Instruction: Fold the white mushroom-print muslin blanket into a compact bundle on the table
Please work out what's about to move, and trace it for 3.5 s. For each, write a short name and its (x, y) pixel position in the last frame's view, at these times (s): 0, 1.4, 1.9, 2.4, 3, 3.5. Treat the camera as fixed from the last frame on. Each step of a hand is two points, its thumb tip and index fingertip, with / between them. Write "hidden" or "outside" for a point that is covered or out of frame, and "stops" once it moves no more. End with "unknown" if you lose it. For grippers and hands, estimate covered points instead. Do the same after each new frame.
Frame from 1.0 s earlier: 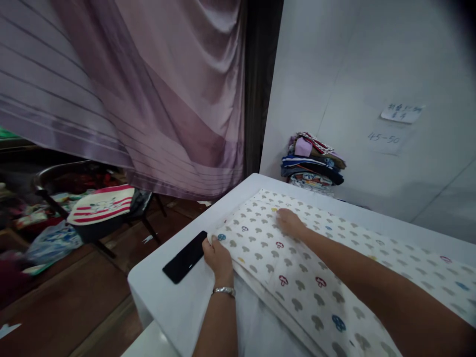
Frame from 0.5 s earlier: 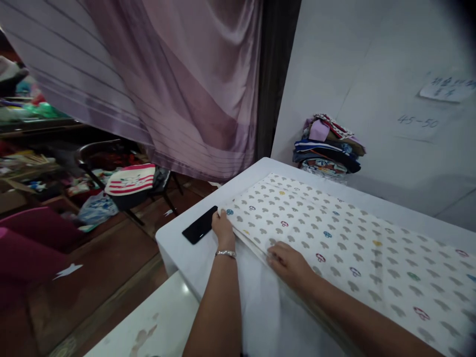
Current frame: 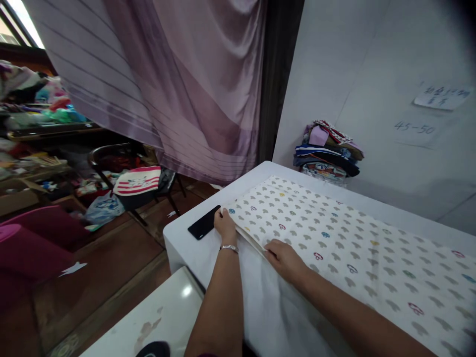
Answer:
white mushroom-print muslin blanket: (364, 256) (367, 264) (407, 284) (419, 294) (452, 322) (432, 307)
left hand: (224, 209)/(224, 207) (217, 211)/(215, 206) (221, 210)/(219, 204) (241, 223)/(231, 219) (299, 300)/(305, 296) (354, 333)/(353, 328)
right hand: (268, 252)/(265, 258) (271, 271)/(261, 266) (339, 320)/(322, 306) (347, 334)/(335, 324) outside/(360, 348) outside

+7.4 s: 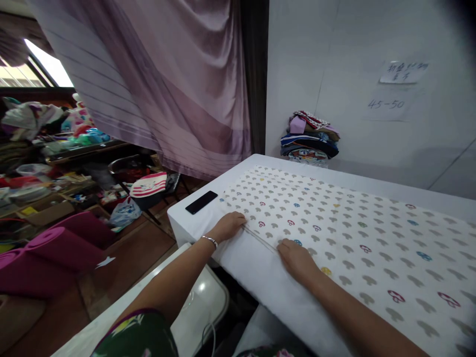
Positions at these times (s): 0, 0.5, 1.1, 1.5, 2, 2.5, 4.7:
white mushroom-print muslin blanket: (342, 228) (342, 228) (342, 225) (340, 224) (339, 224) (337, 223) (299, 203)
left hand: (242, 223)/(247, 224) (239, 224)/(242, 225) (233, 221)/(235, 222) (225, 203)/(216, 205) (221, 197)/(216, 200) (217, 199)/(216, 200) (212, 199)/(208, 204)
right hand: (282, 251)/(281, 256) (280, 254)/(279, 258) (279, 256)/(275, 256) (279, 255)/(275, 256) (279, 256)/(273, 256) (277, 255)/(270, 253) (287, 169)/(287, 171)

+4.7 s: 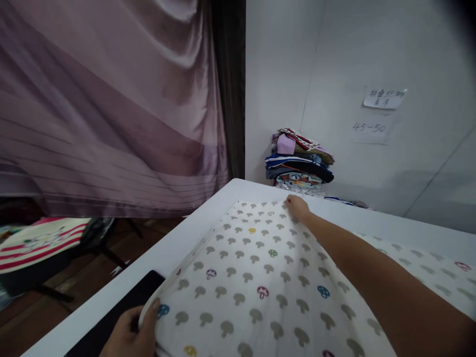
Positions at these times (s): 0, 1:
white mushroom-print muslin blanket: (327, 283) (301, 279)
right hand: (286, 207)/(286, 208) (266, 203)/(267, 203)

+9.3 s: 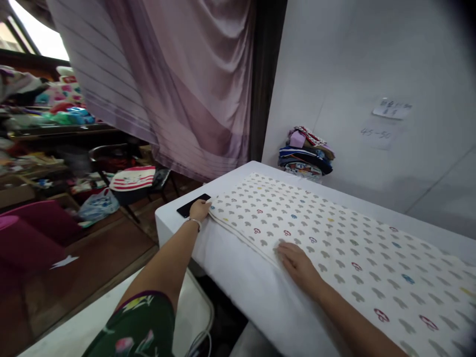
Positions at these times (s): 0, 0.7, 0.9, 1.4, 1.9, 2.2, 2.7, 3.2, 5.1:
white mushroom-print muslin blanket: (335, 240) (333, 242) (333, 242) (333, 242) (330, 241) (331, 241) (332, 242) (331, 240) (403, 286)
left hand: (211, 203)/(208, 203) (230, 224)/(233, 227) (229, 225)/(231, 227) (223, 226)/(224, 229) (222, 228)/(227, 227) (216, 225)/(222, 225) (210, 211)/(207, 214) (207, 210)/(203, 210) (310, 183)/(308, 180)
right hand: (282, 256)/(276, 250) (268, 256)/(262, 249) (270, 255)/(262, 247) (268, 257)/(261, 255) (265, 256)/(259, 256) (267, 258)/(258, 254) (266, 259)/(258, 253) (264, 258)/(257, 256) (324, 236)/(321, 227)

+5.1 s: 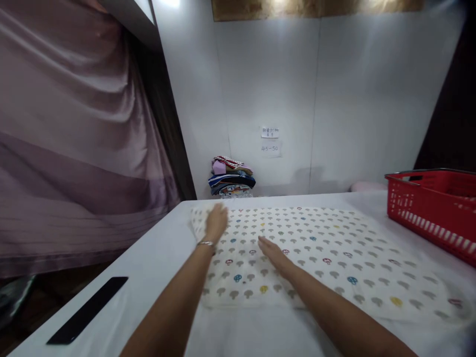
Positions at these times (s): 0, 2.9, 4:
white mushroom-print muslin blanket: (309, 253) (325, 249) (321, 246)
left hand: (228, 209)/(229, 207) (295, 294)/(301, 300) (283, 291)/(296, 286)
right hand: (257, 247)/(257, 240) (445, 288)/(444, 281) (458, 301)/(472, 305)

